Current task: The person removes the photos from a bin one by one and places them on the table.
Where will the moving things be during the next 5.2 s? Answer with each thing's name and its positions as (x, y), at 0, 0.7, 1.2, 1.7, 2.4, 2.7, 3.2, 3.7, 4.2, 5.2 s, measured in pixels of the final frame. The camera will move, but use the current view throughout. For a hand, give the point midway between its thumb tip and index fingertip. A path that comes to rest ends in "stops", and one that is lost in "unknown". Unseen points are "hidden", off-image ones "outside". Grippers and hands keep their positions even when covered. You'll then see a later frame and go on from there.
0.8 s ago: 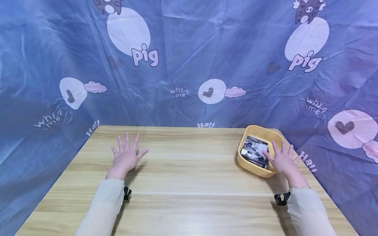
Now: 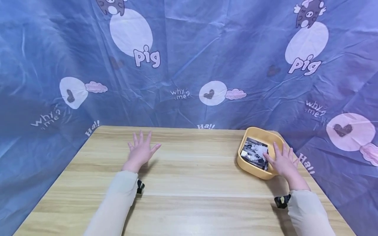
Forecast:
yellow plastic bin: (260, 153) (260, 153) (260, 153) (259, 153) (227, 152) (209, 154) (192, 159) stops
black-and-white scene photo: (255, 153) (255, 153) (254, 153) (253, 153) (222, 153) (203, 155) (188, 159) (185, 160) stops
left hand: (159, 138) (219, 136) (244, 148) (245, 152) (214, 155) (194, 159) (175, 164) (172, 157) stops

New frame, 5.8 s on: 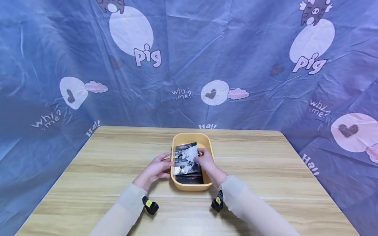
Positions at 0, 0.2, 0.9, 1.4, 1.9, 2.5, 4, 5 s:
black-and-white scene photo: (187, 159) (187, 158) (197, 143) (222, 137) (223, 142) (224, 144) stops
right hand: (200, 156) (199, 155) (211, 142) (235, 139) (236, 142) (237, 143) (209, 149) (199, 161)

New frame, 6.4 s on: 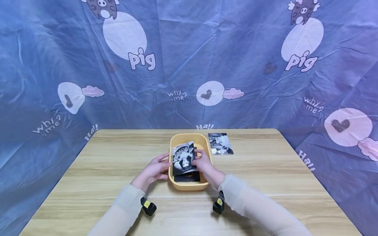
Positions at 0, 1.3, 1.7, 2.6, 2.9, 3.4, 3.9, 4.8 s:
black-and-white portrait photo: (184, 158) (221, 131) (238, 134) (240, 143) stops
right hand: (197, 159) (233, 133) (250, 138) (256, 146) stops

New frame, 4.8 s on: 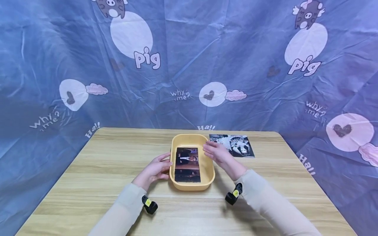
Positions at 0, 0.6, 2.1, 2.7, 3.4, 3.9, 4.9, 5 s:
photo of man in suit: (187, 165) (187, 165) (186, 159) (186, 155) (218, 133) (254, 137) (262, 146) (262, 146)
right hand: (209, 145) (196, 158) (197, 160) (199, 155) (233, 137) (265, 141) (277, 152) (277, 151)

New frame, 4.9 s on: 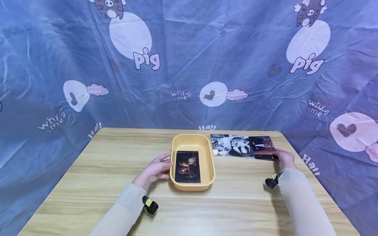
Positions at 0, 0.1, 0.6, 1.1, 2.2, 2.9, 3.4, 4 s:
right hand: (279, 152) (278, 151) (273, 144) unknown

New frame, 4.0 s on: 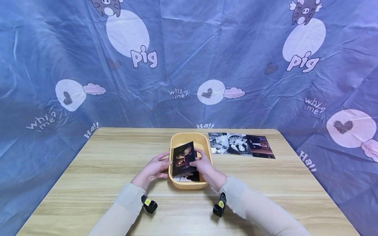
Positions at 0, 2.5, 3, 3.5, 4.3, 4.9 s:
dark photo with amber figures: (184, 159) hidden (282, 160) stops
photo of dark-haired woman: (186, 178) (186, 178) (186, 178) (186, 178) (186, 178) (177, 163)

